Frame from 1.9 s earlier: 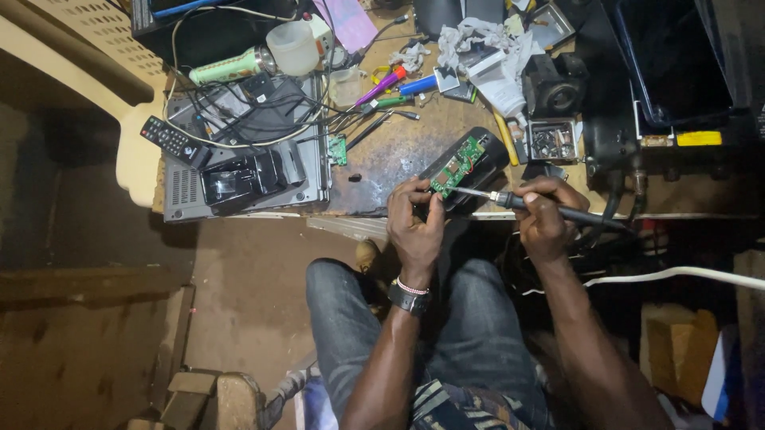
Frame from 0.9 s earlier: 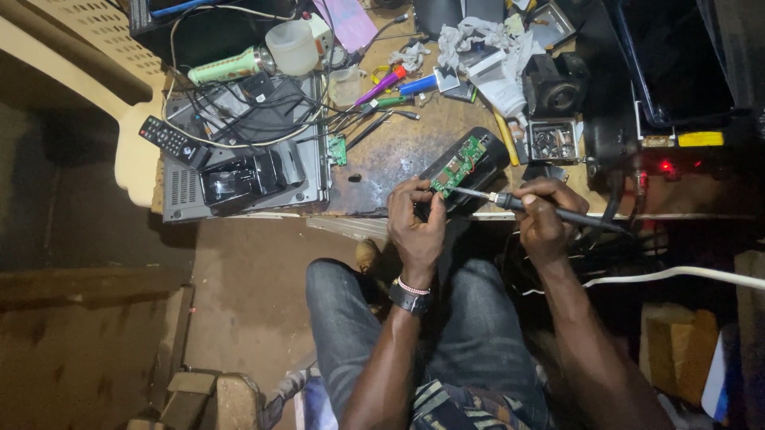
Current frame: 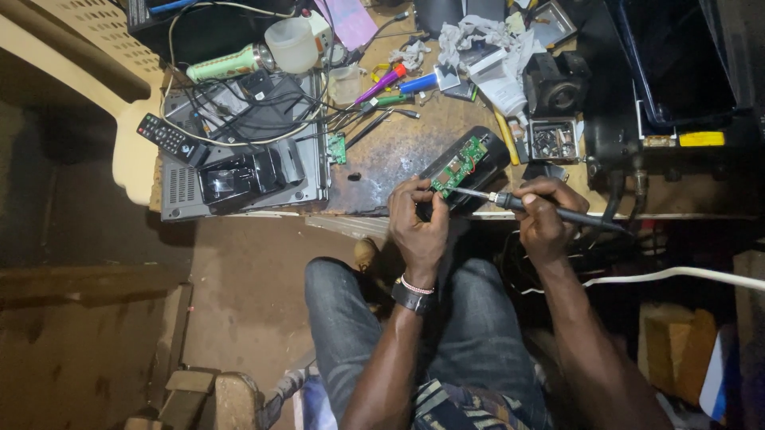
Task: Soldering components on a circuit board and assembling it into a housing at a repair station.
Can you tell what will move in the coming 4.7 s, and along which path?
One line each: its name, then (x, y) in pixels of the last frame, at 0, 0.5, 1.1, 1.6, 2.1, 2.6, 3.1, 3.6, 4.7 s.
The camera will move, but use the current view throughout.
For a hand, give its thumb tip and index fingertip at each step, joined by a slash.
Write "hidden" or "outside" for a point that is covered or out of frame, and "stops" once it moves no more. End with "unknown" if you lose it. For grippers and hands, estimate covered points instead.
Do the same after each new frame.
black-handled soldering iron: (526, 204) (527, 204) (526, 205) (526, 205) (525, 204) (526, 205) (528, 204) (529, 203) (624, 203)
right hand: (526, 198)/(518, 190) (531, 196)/(523, 188) (526, 199)/(519, 193) (531, 195)/(523, 190) (527, 197)/(519, 190) (529, 198)/(520, 191) (531, 195)/(524, 189) (532, 194)/(524, 188) (640, 192)/(626, 187)

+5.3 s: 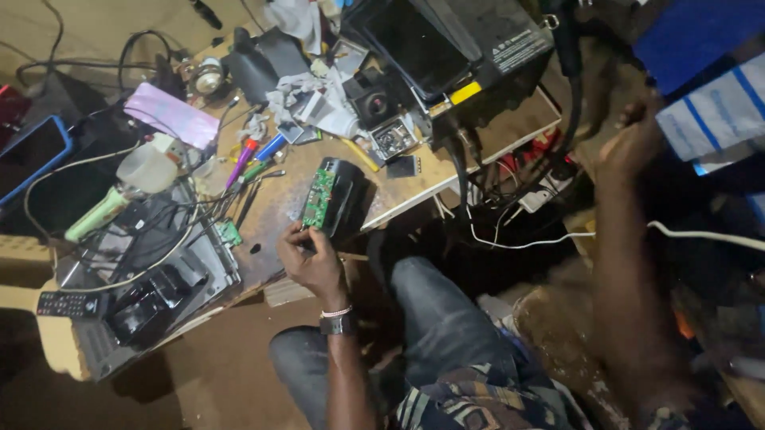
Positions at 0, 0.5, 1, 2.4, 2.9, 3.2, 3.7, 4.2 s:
black cylindrical speaker with green circuit board: (333, 201) (339, 198) (339, 199) (333, 198) (332, 200) (333, 198) (332, 198) (316, 193)
left hand: (308, 230)/(308, 235) (314, 230)/(314, 234) (314, 230)/(313, 232) (311, 230)/(310, 235) (312, 227)/(309, 234) (314, 227)/(290, 220) (342, 236)/(287, 216) (315, 230)/(274, 200)
right hand: (653, 96)/(659, 98) (640, 91)/(651, 80) (659, 41)/(647, 42) (401, 70)/outside (357, 186)/(363, 160) (358, 202)/(364, 161) (356, 203)/(363, 161) (354, 203)/(360, 169)

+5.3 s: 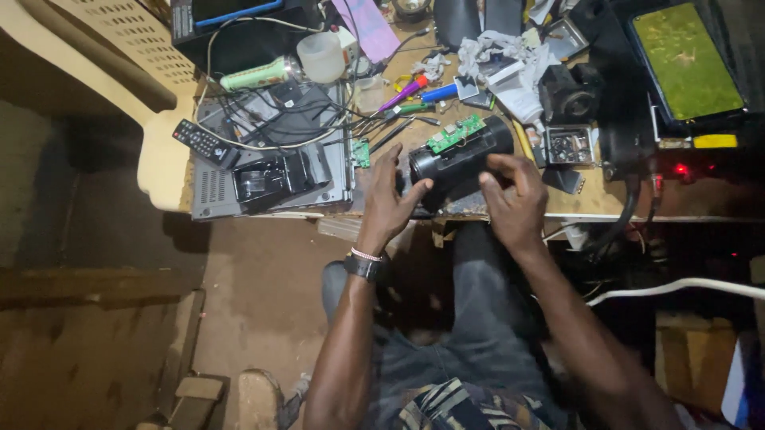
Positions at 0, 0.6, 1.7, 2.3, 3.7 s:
black cylindrical speaker with green circuit board: (461, 158) (422, 162) stops
smartphone in blue case: (237, 6) (237, 6) outside outside (295, 26)
left hand: (432, 182)/(400, 144) (295, 179)/(298, 169) (269, 106)/(270, 93) (260, 15)/(265, 21) (264, 89)/(264, 81)
right hand: (481, 171)/(489, 157) (275, 6)/(279, 0) (266, 19)/outside (281, 16)/outside (337, 4)/(274, 12)

